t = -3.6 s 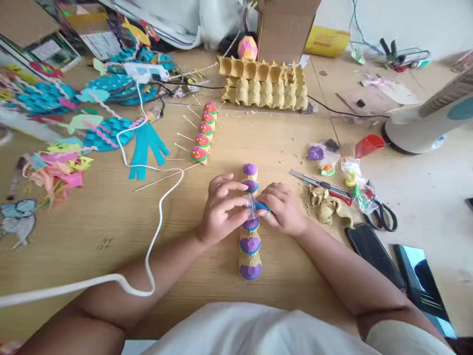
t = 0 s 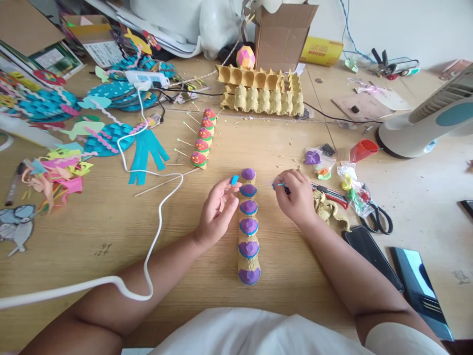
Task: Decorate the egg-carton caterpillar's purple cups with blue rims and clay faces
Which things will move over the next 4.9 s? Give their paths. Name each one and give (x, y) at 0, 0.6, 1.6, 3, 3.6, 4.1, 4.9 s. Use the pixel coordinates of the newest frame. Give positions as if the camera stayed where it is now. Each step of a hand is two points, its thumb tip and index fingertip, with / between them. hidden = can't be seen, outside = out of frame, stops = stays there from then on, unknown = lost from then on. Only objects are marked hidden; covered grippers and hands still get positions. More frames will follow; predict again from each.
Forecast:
strip of blue clay: (234, 180) (250, 205) (251, 212) (249, 212) (252, 212) (257, 211) (253, 211)
left hand: (236, 200)/(233, 180) (218, 203)/(249, 203) (219, 205)/(253, 209) (252, 218)/(254, 210) (249, 211)/(247, 213) (241, 206)/(248, 209) (250, 213)/(250, 210)
right hand: (277, 183)/(273, 187) (253, 213)/(249, 195) (252, 217)/(247, 206) (254, 217)/(251, 215) (248, 220)/(244, 205) (257, 213)/(256, 214) (247, 231)/(248, 207)

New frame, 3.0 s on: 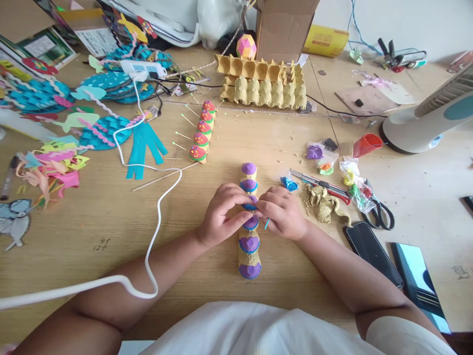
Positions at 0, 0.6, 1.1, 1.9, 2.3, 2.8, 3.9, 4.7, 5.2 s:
left hand: (253, 213)/(255, 205) (249, 206)/(248, 208) (242, 201)/(249, 204) (251, 208)/(251, 205) (248, 207)/(248, 210) (238, 199)/(249, 199) (248, 202)/(249, 200) (249, 213)/(253, 198) (251, 204)/(252, 201)
right hand: (255, 212)/(252, 210) (249, 215)/(245, 200) (258, 208)/(257, 209) (248, 226)/(249, 201) (251, 213)/(244, 205) (255, 204)/(251, 199) (252, 207)/(251, 200) (258, 202)/(256, 208) (256, 206)/(250, 197)

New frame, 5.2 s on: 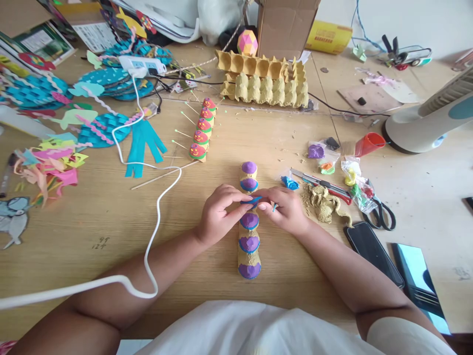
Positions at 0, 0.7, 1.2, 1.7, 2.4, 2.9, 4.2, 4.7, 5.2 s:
strip of blue clay: (253, 201) (254, 200) (250, 204) (253, 198) (253, 200) (255, 201) (255, 179) stops
left hand: (251, 203)/(252, 200) (250, 202)/(252, 199) (245, 198)/(242, 209) (248, 200)/(244, 200) (249, 202)/(248, 199) (247, 199)/(243, 207) (254, 183)/(257, 174) (251, 182)/(255, 177) (249, 183)/(251, 175)
right hand: (256, 206)/(251, 197) (254, 206)/(255, 202) (254, 205)/(254, 206) (251, 206)/(250, 191) (253, 206)/(249, 202) (250, 211)/(247, 201) (259, 179)/(257, 182) (255, 182)/(254, 184) (259, 181)/(257, 182)

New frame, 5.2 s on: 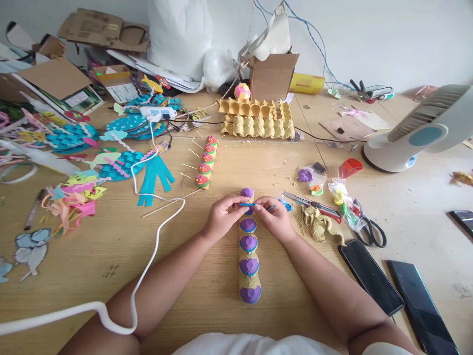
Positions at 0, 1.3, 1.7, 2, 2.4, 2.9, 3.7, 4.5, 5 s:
left hand: (246, 207)/(247, 200) (247, 208)/(249, 204) (247, 207)/(248, 207) (246, 207)/(245, 210) (243, 206)/(243, 214) (246, 207)/(246, 205) (245, 207)/(247, 206) (243, 204)/(245, 204) (243, 205)/(242, 216)
right hand: (254, 206)/(253, 207) (250, 210)/(250, 208) (250, 211)/(249, 209) (250, 210)/(248, 212) (251, 210)/(249, 217) (250, 209)/(249, 208) (251, 209)/(251, 210) (252, 207)/(251, 207) (254, 206)/(253, 217)

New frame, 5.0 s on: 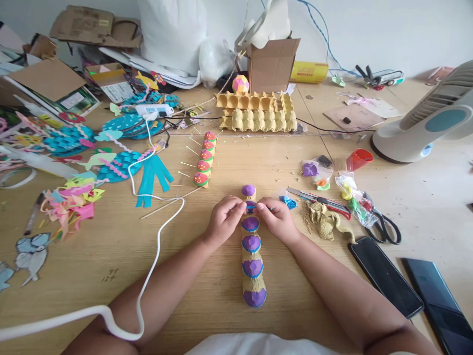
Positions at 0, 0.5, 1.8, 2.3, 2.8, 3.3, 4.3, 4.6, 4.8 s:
strip of blue clay: (251, 204) (252, 205) (252, 203) (251, 204) (252, 203) (251, 204) (250, 197) stops
left hand: (244, 203)/(244, 215) (245, 201)/(244, 210) (245, 202)/(247, 202) (244, 201)/(245, 207) (250, 207)/(250, 198) (246, 203)/(246, 207) (243, 195)/(243, 196) stops
right hand: (256, 204)/(256, 215) (258, 200)/(257, 212) (252, 208)/(254, 200) (251, 209)/(253, 205) (253, 206)/(255, 206) (253, 205)/(255, 207) (255, 194)/(255, 199) (256, 194)/(257, 202) (256, 194)/(256, 198)

